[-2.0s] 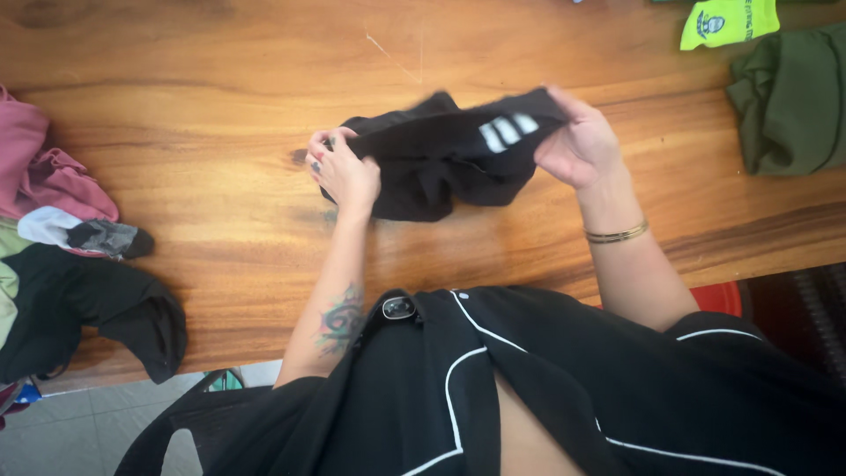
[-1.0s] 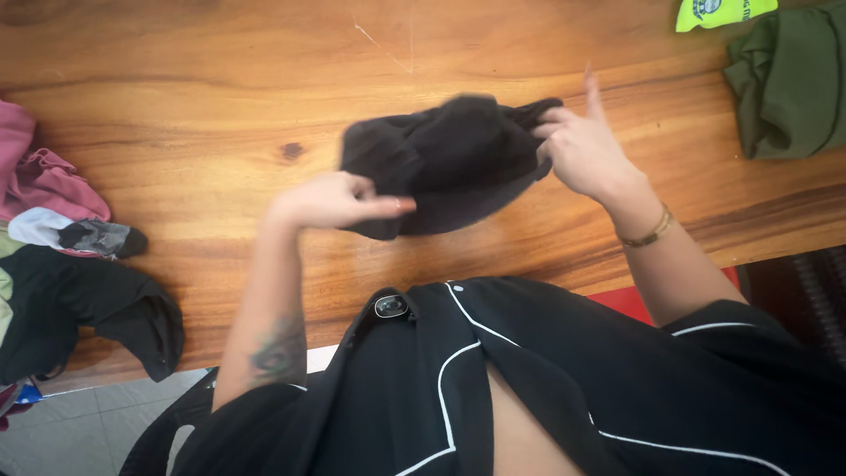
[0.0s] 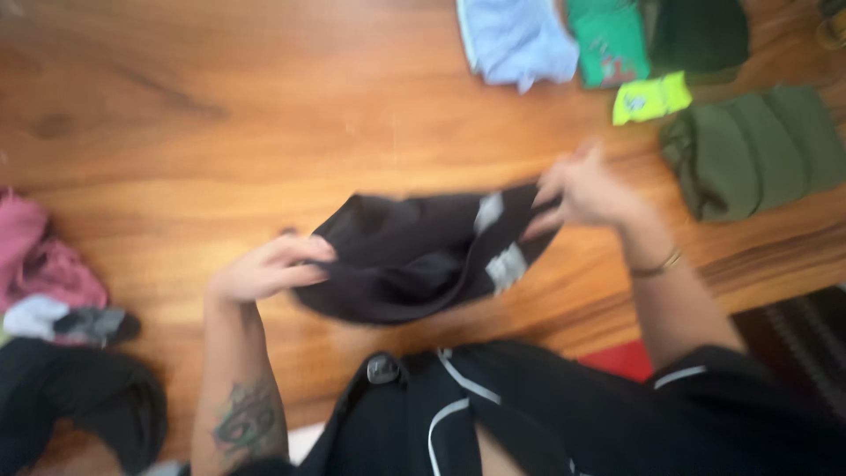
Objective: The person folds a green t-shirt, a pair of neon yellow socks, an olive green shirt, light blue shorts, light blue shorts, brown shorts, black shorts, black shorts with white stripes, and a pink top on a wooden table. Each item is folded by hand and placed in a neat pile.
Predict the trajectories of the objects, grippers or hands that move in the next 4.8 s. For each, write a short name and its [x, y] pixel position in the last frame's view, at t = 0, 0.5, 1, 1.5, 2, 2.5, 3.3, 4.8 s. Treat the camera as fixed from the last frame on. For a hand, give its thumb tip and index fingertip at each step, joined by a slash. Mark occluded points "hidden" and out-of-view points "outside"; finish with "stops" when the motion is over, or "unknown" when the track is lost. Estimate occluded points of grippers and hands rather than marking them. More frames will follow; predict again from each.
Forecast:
black shorts with white stripes: [423, 254] [410, 149] [365, 186] [359, 196] [458, 232] [502, 179] [427, 192] [396, 115]
light blue shorts: [518, 40] [518, 40] [518, 40] [518, 40] [518, 40] [518, 40] hidden outside
left hand: [326, 273]/[324, 274] [311, 198]/[282, 172] [265, 233]/[279, 224] [241, 203]/[217, 198] [417, 200]/[424, 181] [444, 223]/[437, 184] [400, 250]/[415, 244] [401, 146]/[399, 140]
right hand: [543, 221]/[551, 201] [584, 129]/[601, 122] [477, 287]/[460, 267] [471, 262]/[471, 255] [479, 175]/[481, 158] [521, 130]/[547, 106] [508, 235]/[491, 231] outside

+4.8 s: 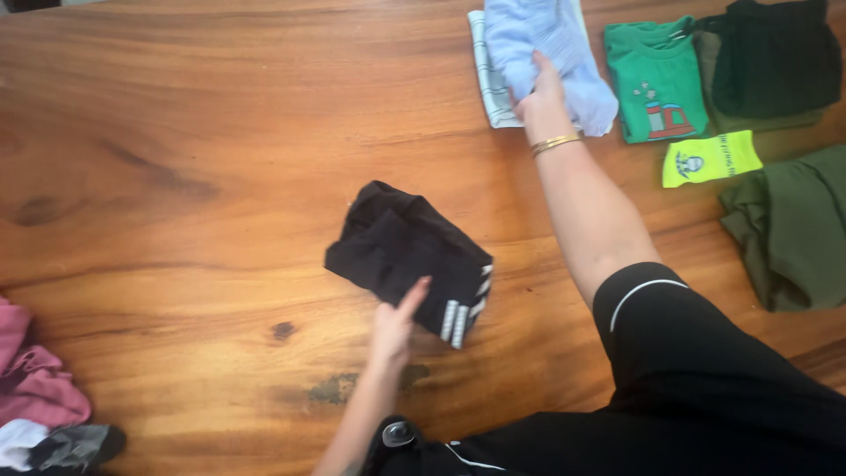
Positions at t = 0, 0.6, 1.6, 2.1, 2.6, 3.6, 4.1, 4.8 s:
black shorts with white stripes: [412, 258] [356, 275] [415, 66] [415, 119] hidden hidden hidden hidden
light blue shorts: [549, 59] [402, 83] [464, 168] [464, 168] [464, 168] hidden hidden hidden
pink tank top: [29, 377] [29, 377] [29, 377] [29, 377] [72, 368] [417, 325] [451, 323] [443, 320]
left hand: [419, 289]/[416, 278] [329, 290]/[340, 287] [463, 144]/[417, 54] [382, 209]/[334, 169] [68, 383]/[19, 381] [362, 358]/[333, 341] [326, 394]/[312, 363] [236, 411]/[233, 417]
right hand: [537, 49]/[532, 60] [385, 99]/[373, 99] [498, 110]/[520, 72] [517, 140]/[539, 107] [449, 336]/[444, 320] [493, 349]/[489, 307] [541, 262]/[540, 258] [637, 335]/[639, 330]

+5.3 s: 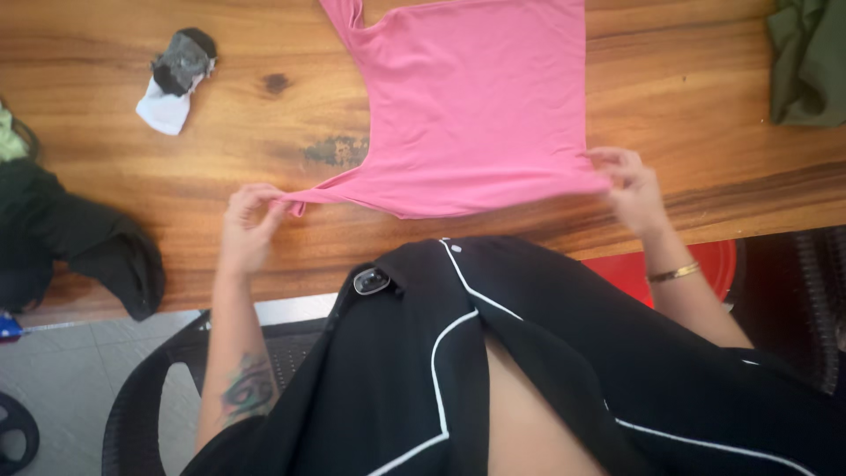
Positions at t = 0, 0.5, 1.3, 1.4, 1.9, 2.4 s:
pink tank top: [469, 112] [468, 86] [472, 72] [477, 84] [473, 88] [453, 112]
left hand: [284, 202]/[284, 195] [272, 160]/[277, 158] [262, 164]/[255, 146] [261, 151]/[249, 124] outside [263, 98]/[244, 75]
right hand: [586, 184]/[581, 175] [585, 113]/[581, 120] [509, 134]/[521, 87] [529, 121]/[547, 74] [587, 17]/[601, 4] [612, 83]/[614, 67]

